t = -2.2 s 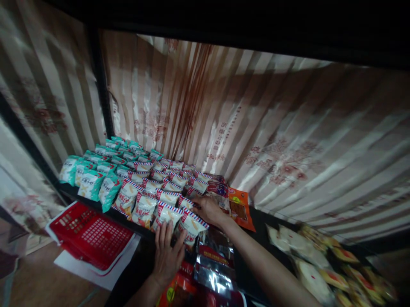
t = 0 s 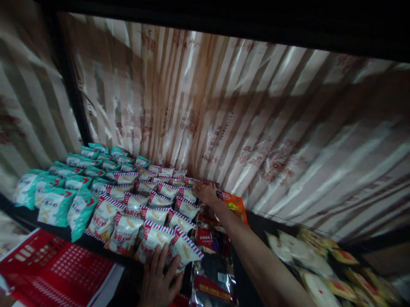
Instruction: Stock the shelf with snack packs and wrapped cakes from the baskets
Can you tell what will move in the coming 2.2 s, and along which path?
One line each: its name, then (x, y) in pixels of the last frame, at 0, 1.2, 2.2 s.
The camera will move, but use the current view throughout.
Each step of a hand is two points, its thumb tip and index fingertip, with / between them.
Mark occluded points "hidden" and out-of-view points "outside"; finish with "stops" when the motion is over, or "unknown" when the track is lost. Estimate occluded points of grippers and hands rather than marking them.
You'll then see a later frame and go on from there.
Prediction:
left hand: (182, 273)/(178, 258) outside outside
right hand: (195, 187)/(194, 184) outside/(261, 301) outside

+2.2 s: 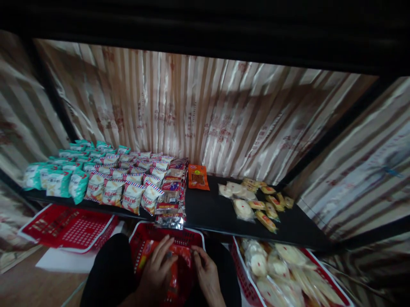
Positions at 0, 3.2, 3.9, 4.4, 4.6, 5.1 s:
orange snack stick pack: hidden hidden (172, 269) (162, 272) (169, 277) (159, 281)

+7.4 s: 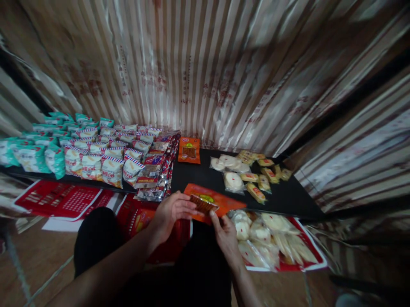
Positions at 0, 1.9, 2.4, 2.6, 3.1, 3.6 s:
orange snack stick pack: (210, 205) (190, 153) (191, 153) (190, 154) (191, 151) (188, 156)
left hand: (181, 193)/(187, 200) (195, 163)/(192, 156) (192, 162)/(189, 154) (192, 163)/(189, 154) (192, 164)/(189, 154) (200, 182)/(202, 176)
right hand: (211, 213)/(206, 212) (197, 156)/(199, 151) (196, 156)/(197, 156) (196, 157)/(197, 156) (198, 160)/(199, 156) (200, 184)/(198, 177)

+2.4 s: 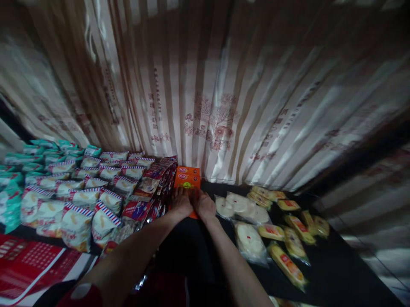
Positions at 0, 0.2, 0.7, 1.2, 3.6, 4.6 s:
left hand: (189, 204)/(186, 191) (188, 205)/(185, 191) (188, 207)/(185, 191) (198, 247)/(201, 231) unknown
right hand: (194, 195)/(196, 193) (194, 196)/(196, 193) (196, 203)/(197, 195) (199, 248)/(195, 233) unknown

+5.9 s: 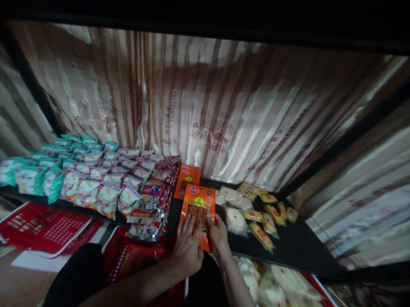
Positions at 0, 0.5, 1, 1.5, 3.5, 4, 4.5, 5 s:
orange snack stick pack: (196, 217) (187, 195) (187, 192) stops
left hand: (200, 249)/(201, 223) (194, 219)/(192, 204) (193, 212)/(191, 200) (194, 210)/(192, 200) unknown
right hand: (207, 214)/(205, 214) (195, 192)/(200, 189) (197, 190)/(198, 186) (194, 191)/(196, 190) unknown

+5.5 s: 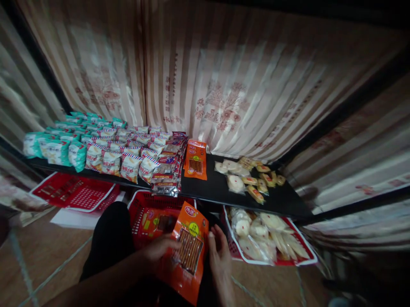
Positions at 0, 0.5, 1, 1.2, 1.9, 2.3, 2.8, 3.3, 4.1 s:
orange snack stick pack: (186, 251) (194, 233) (205, 218) (210, 207) (201, 177) (199, 172) stops
left hand: (180, 246)/(182, 244) (190, 232)/(192, 226) (196, 225)/(197, 211) (198, 222)/(194, 205) (199, 192)/(202, 185) (197, 188)/(198, 182) (199, 186)/(197, 179) (199, 186)/(197, 178) (200, 164)/(196, 158)
right hand: (211, 233)/(214, 226) (206, 234)/(210, 227) (217, 216)/(222, 209) (219, 205)/(225, 198) (209, 176)/(208, 172) (205, 172)/(204, 167) stops

